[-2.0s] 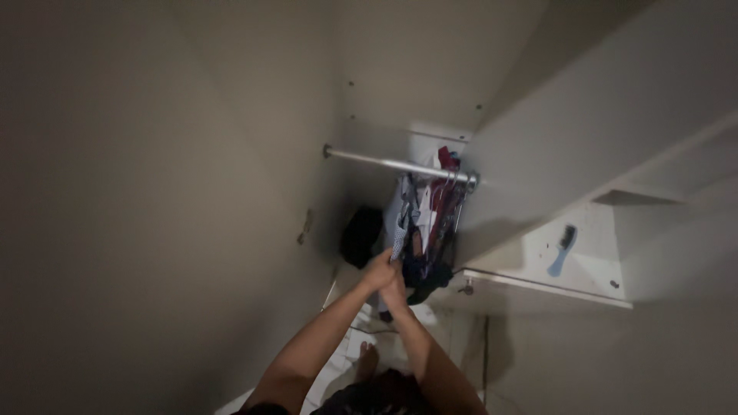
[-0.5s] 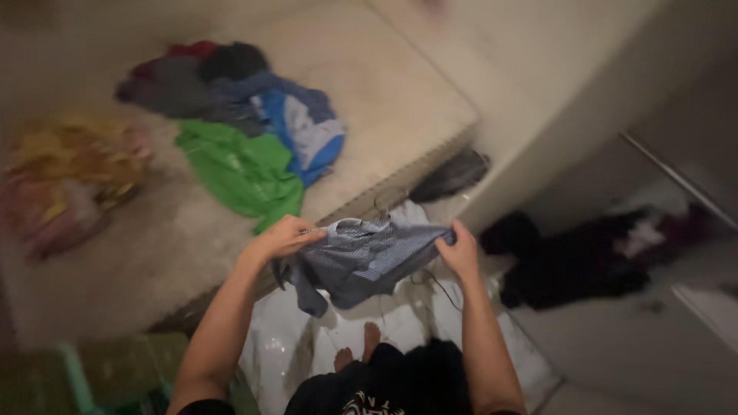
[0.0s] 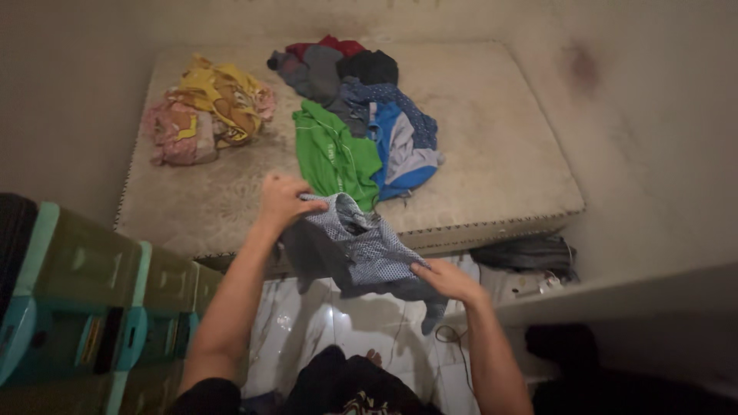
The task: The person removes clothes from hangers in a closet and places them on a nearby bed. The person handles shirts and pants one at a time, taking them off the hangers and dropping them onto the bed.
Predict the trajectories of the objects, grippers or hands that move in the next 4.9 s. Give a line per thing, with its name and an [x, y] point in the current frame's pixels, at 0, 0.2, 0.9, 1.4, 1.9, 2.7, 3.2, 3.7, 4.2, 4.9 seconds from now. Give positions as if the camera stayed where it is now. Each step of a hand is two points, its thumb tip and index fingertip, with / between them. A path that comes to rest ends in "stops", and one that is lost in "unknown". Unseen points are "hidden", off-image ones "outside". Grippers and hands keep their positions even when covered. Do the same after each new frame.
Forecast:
light blue checked shirt on hanger: [357, 251] [353, 241] [403, 125] outside [387, 75] stops
left hand: [325, 206]/[309, 193] [329, 179]/[304, 153] [424, 157]/[405, 134] [416, 24]/[403, 12] [410, 131]/[400, 134] [407, 225]/[415, 216] [458, 335]/[472, 323] outside outside outside
right hand: [414, 268]/[412, 271] [409, 248]/[404, 248] [422, 161]/[416, 160] [413, 21]/[416, 23] [410, 135]/[402, 142] [444, 236]/[442, 222] [491, 371]/[500, 349] outside outside outside

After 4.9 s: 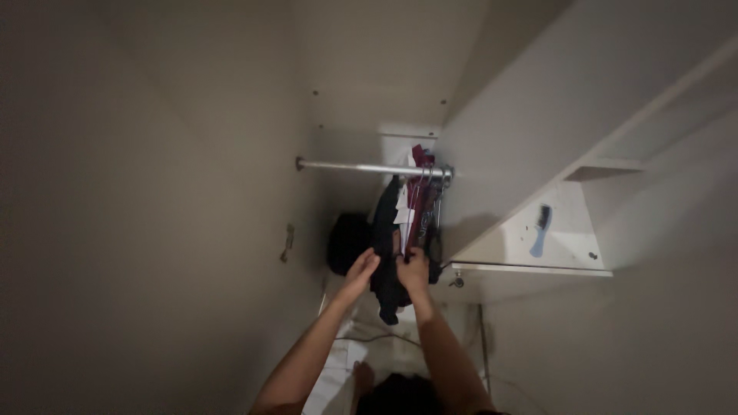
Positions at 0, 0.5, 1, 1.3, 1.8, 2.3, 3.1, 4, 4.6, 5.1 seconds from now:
black pants on purple hanger: [387, 248] [392, 249] [395, 283] [402, 323] outside outside outside hidden outside outside
left hand: [376, 256]/[373, 247] [370, 249]/[369, 245] [355, 273]/[350, 257] [350, 325]/[344, 292] outside/[318, 393] outside outside outside outside outside
right hand: [399, 256]/[412, 248] [402, 248]/[408, 247] [422, 295]/[423, 291] [463, 391]/[461, 383] outside outside outside outside outside outside

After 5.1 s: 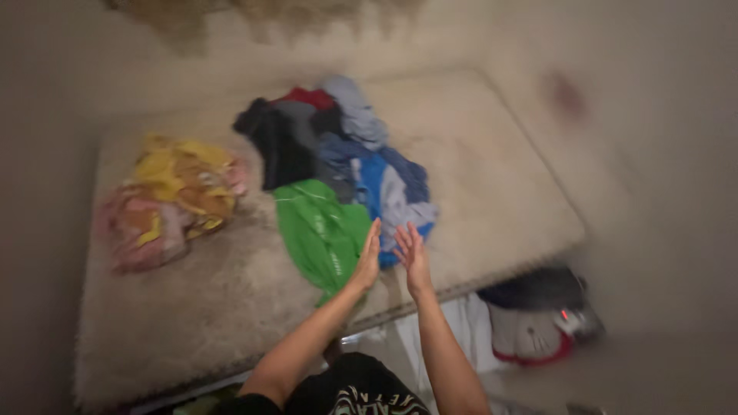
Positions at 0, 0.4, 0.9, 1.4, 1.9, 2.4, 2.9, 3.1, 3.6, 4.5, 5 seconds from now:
white collared shirt on hanger: outside outside outside outside outside outside outside outside outside outside [469, 411]
left hand: [373, 239]/[376, 222] [448, 315]/[456, 291] outside outside outside outside [669, 399]/[655, 397] [663, 392]/[657, 395] outside [536, 364]/[522, 380] [370, 318]/[362, 315]
right hand: [421, 239]/[410, 225] [497, 349]/[485, 318] outside outside outside outside outside outside outside outside [512, 387]/[517, 380]

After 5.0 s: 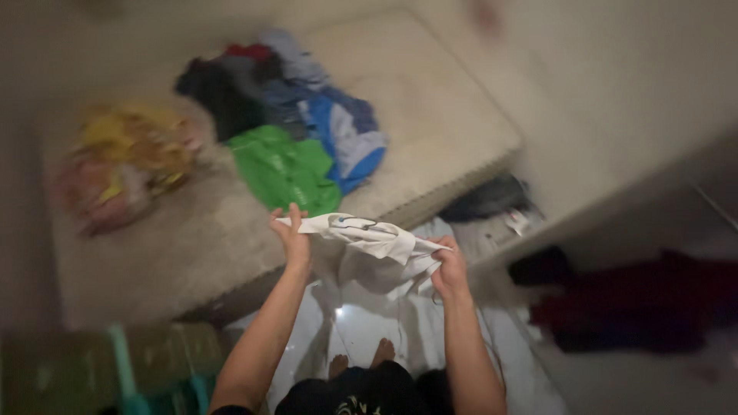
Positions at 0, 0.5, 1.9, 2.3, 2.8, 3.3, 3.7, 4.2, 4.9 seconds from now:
white collared shirt on hanger: [369, 248] [290, 236] [288, 46] [285, 71] stops
maroon long-sleeve shirt on hanger: [634, 294] [634, 294] [634, 294] [634, 294] [634, 294] [634, 294] [634, 294] [634, 294] [653, 299]
left hand: [292, 208]/[287, 210] [217, 209]/[217, 209] [316, 117]/[310, 115] [345, 167]/[344, 162] [359, 195]/[365, 186] [433, 264]/[443, 256] [504, 332]/[515, 326] [565, 351]/[571, 347] [615, 301]/[614, 302]
right hand: [435, 256]/[438, 248] [366, 246]/[357, 246] [325, 125]/[329, 121] [363, 170]/[362, 170] [387, 201]/[383, 193] [472, 297]/[474, 282] outside/[562, 402] outside/[607, 412] [654, 316]/[671, 321]

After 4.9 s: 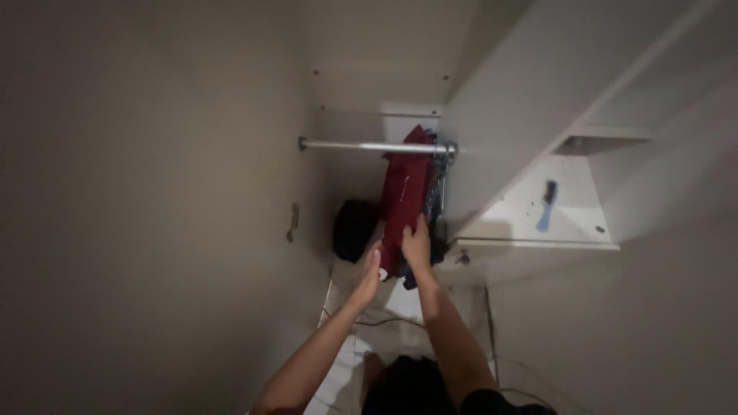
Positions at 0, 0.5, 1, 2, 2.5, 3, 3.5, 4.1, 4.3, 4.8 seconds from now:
maroon long-sleeve shirt on hanger: [404, 198] [413, 193] [418, 204] outside outside outside outside outside outside [31, 400]
left hand: [373, 250]/[380, 240] [367, 249]/[374, 244] [369, 253]/[375, 245] [300, 379]/[325, 376] outside outside outside outside outside outside
right hand: [408, 224]/[421, 211] [410, 205]/[411, 209] [428, 223]/[436, 218] outside [247, 406]/[235, 404] outside outside outside [28, 396]/[27, 382] outside

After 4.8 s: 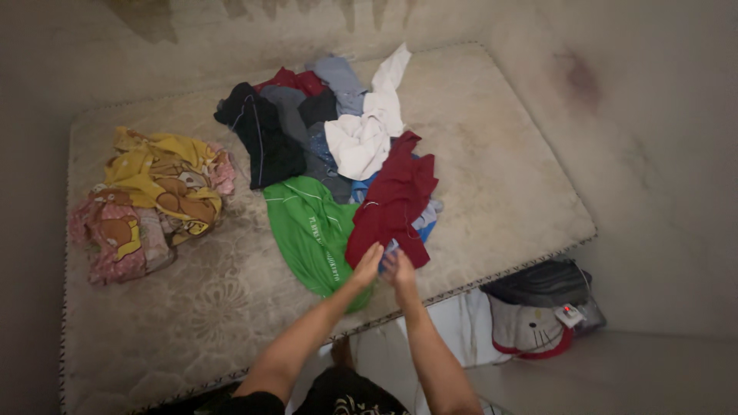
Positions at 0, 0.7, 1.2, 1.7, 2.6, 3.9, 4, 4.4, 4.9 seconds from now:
dark navy shirt on hanger: outside outside outside outside [734, 395] [713, 385] [715, 379] [710, 401] [565, 373]
left hand: [384, 243]/[381, 237] [491, 397]/[505, 374] outside outside [696, 375]/[684, 373] outside/[729, 386] outside/[729, 385] [692, 405]/[704, 390] [546, 373]/[569, 374]
right hand: [398, 254]/[394, 249] [505, 413]/[509, 376] outside outside [708, 404]/outside [712, 401]/[729, 403] [711, 400]/[727, 402] outside [678, 380]/[667, 366]

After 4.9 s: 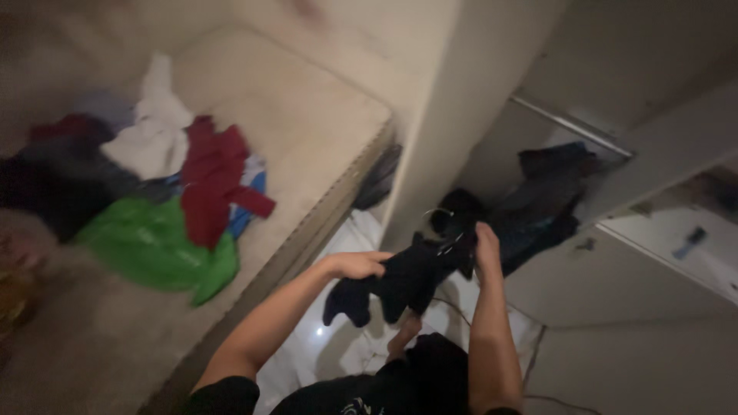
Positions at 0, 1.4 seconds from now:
dark navy shirt on hanger: [409, 271] [153, 242]
left hand: [379, 278]/[401, 268] [202, 240]/[163, 233]
right hand: [481, 227]/[475, 222] [237, 250]/[232, 254]

